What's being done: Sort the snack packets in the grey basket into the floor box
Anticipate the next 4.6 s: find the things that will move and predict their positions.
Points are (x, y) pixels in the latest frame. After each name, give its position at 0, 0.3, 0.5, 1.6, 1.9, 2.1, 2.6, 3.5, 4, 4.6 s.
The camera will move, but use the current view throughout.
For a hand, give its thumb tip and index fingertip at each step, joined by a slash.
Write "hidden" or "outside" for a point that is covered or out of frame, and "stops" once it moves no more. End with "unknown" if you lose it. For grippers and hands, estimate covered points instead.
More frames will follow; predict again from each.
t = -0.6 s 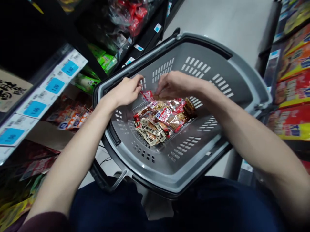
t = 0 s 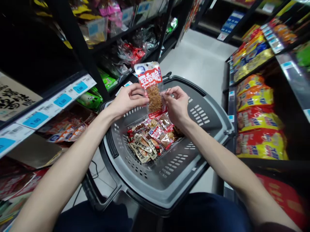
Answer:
red and white crisp snack packet: (152, 89) (150, 92) (150, 91) (148, 93) (147, 94) (147, 94) (149, 93) (149, 90) (149, 89) (154, 89)
left hand: (148, 100)/(145, 90) (143, 97)/(139, 92) (143, 98)/(140, 92) (142, 94)/(140, 94) (142, 95)/(141, 95) (142, 95)/(141, 96) (143, 97)/(141, 93) (145, 98)/(139, 93) (144, 97)/(139, 93) (150, 113)/(150, 94)
right hand: (164, 93)/(171, 93) (156, 96)/(159, 89) (155, 95)/(157, 92) (152, 97)/(156, 96) (151, 98)/(155, 96) (151, 99)/(155, 97) (152, 97)/(156, 95) (153, 97)/(156, 96) (152, 97)/(156, 96) (154, 94)/(155, 95)

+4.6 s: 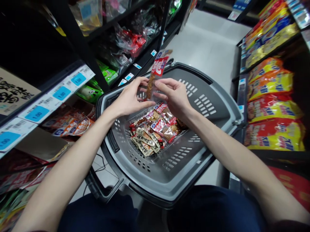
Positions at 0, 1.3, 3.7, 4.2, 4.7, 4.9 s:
red and white crisp snack packet: (155, 76) (145, 134) outside (8, 188) (26, 178) (26, 178)
left hand: (152, 104)/(152, 83) (144, 103)/(149, 103) (29, 185)/(30, 183) (40, 174)/(31, 180) (30, 177)/(19, 179) (41, 172)/(21, 169)

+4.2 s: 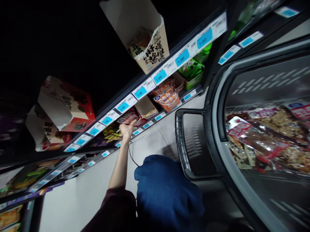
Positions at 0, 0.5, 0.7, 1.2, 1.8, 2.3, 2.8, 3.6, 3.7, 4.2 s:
red and white crisp snack packet: (128, 119) (137, 118) stops
red and white crisp snack packet: (255, 137) (255, 137) (255, 137) (251, 131) (295, 108) outside outside outside outside outside
left hand: (135, 119)/(130, 120) (131, 118)/(127, 116) (138, 118)/(131, 111) (265, 143)/(307, 149) outside (296, 92)/(282, 68) (278, 89)/(260, 77) (272, 86)/(254, 80) (272, 86)/(254, 80) (268, 45)/(237, 59)

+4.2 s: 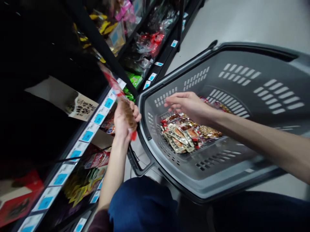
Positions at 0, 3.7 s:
red and white crisp snack packet: (121, 103) (94, 159)
left hand: (130, 100)/(128, 104) (100, 156)/(100, 158)

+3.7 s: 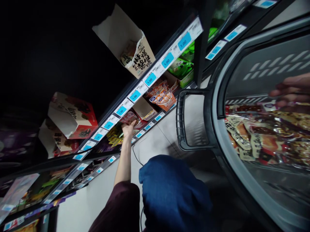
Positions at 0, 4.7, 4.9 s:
red and white crisp snack packet: (129, 119) (141, 118) (141, 118)
left hand: (134, 118)/(133, 120) (182, 132)/(183, 121) (231, 130)/(251, 125)

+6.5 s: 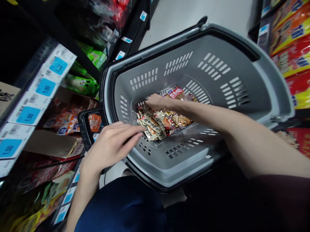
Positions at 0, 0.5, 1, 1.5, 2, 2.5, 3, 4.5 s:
pink-topped clear snack packet: hidden (134, 112) (131, 119) (109, 112) (109, 110) (129, 127) hidden (138, 132)
pink-topped clear snack packet: hidden (154, 104) (150, 113) (128, 113) (131, 120) (134, 123) hidden hidden
clear snack packet with red end: hidden (157, 126) (153, 135) (156, 128) (160, 130) (165, 126) (144, 120) (154, 97)
left hand: (140, 137)/(146, 131) (134, 126)/(133, 105) (121, 120)/(131, 116) (113, 120)/(119, 122) (111, 122)/(117, 125) (118, 126)/(124, 125) (128, 128)/(111, 116) (130, 136)/(136, 131)
right hand: (150, 107)/(149, 107) (144, 112)/(144, 113) (138, 121)/(139, 117) (141, 139)/(139, 135) (150, 137)/(138, 139) (145, 152)/(140, 130) (141, 130)/(140, 120) (157, 81)/(165, 85)

